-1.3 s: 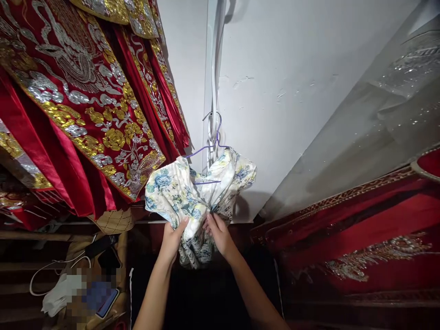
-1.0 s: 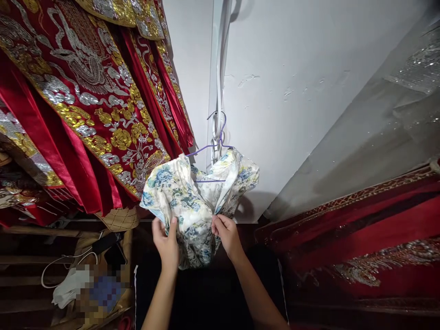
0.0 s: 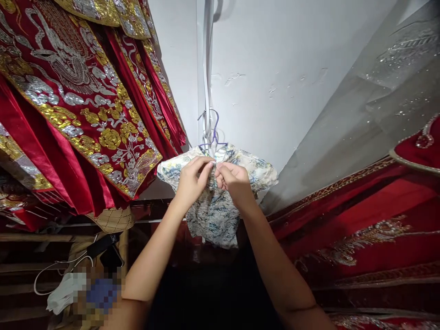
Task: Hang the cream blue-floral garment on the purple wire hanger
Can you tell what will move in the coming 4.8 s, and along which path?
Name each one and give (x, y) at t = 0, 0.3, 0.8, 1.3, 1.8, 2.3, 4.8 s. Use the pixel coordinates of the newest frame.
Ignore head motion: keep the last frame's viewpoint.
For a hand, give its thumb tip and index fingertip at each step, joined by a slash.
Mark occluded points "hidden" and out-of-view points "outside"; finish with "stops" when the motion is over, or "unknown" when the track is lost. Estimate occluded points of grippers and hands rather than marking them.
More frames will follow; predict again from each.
cream blue-floral garment: (216, 194) (204, 185) (206, 192) (221, 199) (215, 229) (197, 227) (229, 212)
purple wire hanger: (214, 149) (214, 149) (214, 149) (214, 149) (214, 149) (214, 149) (208, 157)
left hand: (214, 169)/(217, 163) (154, 156)/(157, 158) (163, 163)/(163, 163) unknown
right hand: (217, 165)/(217, 178) (207, 185)/(209, 197) (218, 207)/(221, 221) (213, 210)/(217, 224) (224, 201)/(217, 216) (210, 180)/(203, 171) (255, 275)/(237, 212)

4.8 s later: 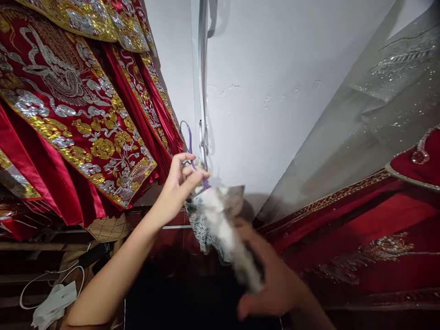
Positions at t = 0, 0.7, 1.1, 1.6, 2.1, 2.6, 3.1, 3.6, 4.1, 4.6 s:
cream blue-floral garment: (220, 227) (194, 219) (208, 208) (210, 199) (191, 197) (202, 201) (208, 207) (198, 195) (216, 204) (202, 237)
purple wire hanger: (196, 171) (176, 170) (198, 160) stops
left hand: (198, 172)/(198, 163) (177, 152)/(175, 149) (195, 145)/(198, 137) (184, 187)/(179, 184) (181, 207)/(184, 203) (204, 226)/(205, 227) (192, 190)/(191, 176) (147, 165)/(150, 164) (182, 204)/(184, 204) (198, 212)/(203, 211)
right hand: (246, 299)/(228, 226) (241, 158)/(237, 173) (263, 156)/(255, 167) (262, 169)/(259, 176) (196, 208)/(199, 220) (203, 209)/(203, 221) (201, 171)/(200, 183) (206, 194)/(206, 203) (212, 211)/(216, 225) (200, 218)/(197, 209)

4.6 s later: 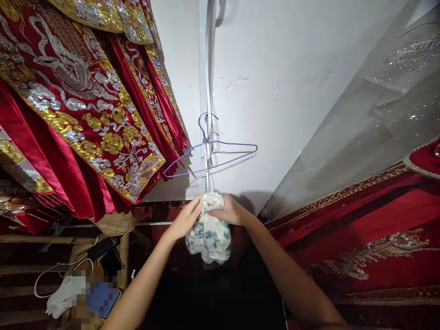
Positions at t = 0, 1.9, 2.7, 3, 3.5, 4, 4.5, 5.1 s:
cream blue-floral garment: (210, 231) (215, 208) (215, 256) (176, 271) (207, 204) (200, 201) (197, 203) (216, 200)
purple wire hanger: (210, 154) (204, 154) (197, 206) (186, 201) (225, 150) (206, 160) stops
left hand: (205, 207)/(210, 206) (166, 167)/(171, 163) (204, 197)/(207, 201) (208, 186)/(215, 195) (162, 198)/(178, 194) (183, 227)/(180, 220) (187, 230)/(174, 218) (210, 223)/(212, 224)
right hand: (207, 213)/(204, 203) (272, 177)/(257, 171) (212, 217)/(213, 191) (201, 210)/(213, 179) (231, 177)/(248, 145) (217, 205)/(216, 202) (213, 217)/(215, 227) (217, 165)/(216, 168)

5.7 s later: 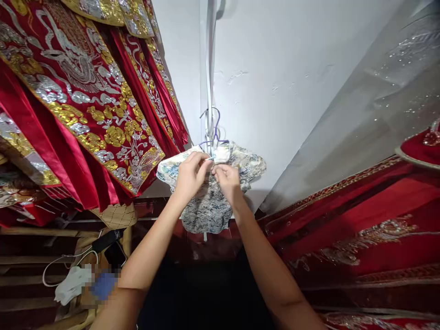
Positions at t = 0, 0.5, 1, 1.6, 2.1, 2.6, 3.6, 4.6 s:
cream blue-floral garment: (210, 188) (213, 184) (213, 222) (204, 213) (210, 203) (207, 208) (225, 211) (206, 191)
purple wire hanger: (213, 147) (213, 147) (213, 147) (213, 147) (213, 147) (238, 157) (216, 152) (209, 128)
left hand: (208, 159)/(209, 160) (177, 183)/(178, 185) (214, 190)/(217, 187) (175, 203)/(171, 210) (176, 178)/(172, 183) (187, 159)/(192, 154) (194, 157)/(200, 159) (178, 168)/(172, 164)
right hand: (215, 170)/(213, 176) (214, 206)/(214, 215) (209, 205)/(202, 204) (221, 173)/(218, 172) (242, 182)/(238, 182) (239, 189)/(233, 175) (237, 181)/(235, 182) (265, 137)/(256, 141)

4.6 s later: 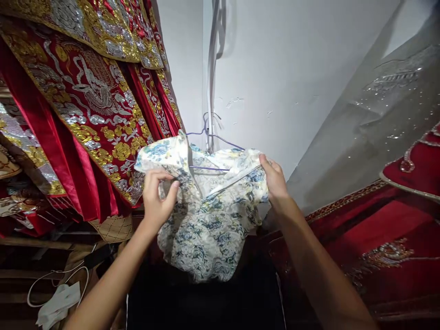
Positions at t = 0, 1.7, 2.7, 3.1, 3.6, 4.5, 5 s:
cream blue-floral garment: (204, 206) (207, 202) (207, 202) (205, 204) (213, 233) (201, 215) (221, 207)
purple wire hanger: (208, 149) (206, 167) (206, 167) (206, 167) (206, 167) (220, 172) (212, 167)
left hand: (178, 183)/(173, 179) (210, 229)/(211, 229) (188, 170)/(190, 170) (175, 205)/(176, 207) (210, 212)/(214, 203) (179, 185)/(184, 180) (174, 170)/(176, 167)
right hand: (260, 157)/(253, 160) (210, 226)/(210, 239) unknown

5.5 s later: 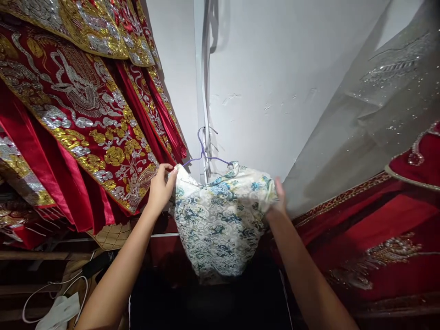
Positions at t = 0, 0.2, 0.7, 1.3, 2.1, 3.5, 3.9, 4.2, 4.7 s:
cream blue-floral garment: (220, 220) (216, 214) (195, 239) (186, 239) (214, 206) (215, 199) (220, 202) (220, 206) (207, 199)
purple wire hanger: (208, 167) (204, 160) (189, 187) (175, 209) (210, 170) stops
left hand: (178, 171)/(177, 169) (177, 165)/(179, 162) (192, 194)/(193, 194) (159, 200)/(163, 197) (200, 215)/(198, 222) (215, 238)/(217, 239) (223, 239)/(225, 237) (220, 180)/(222, 179) unknown

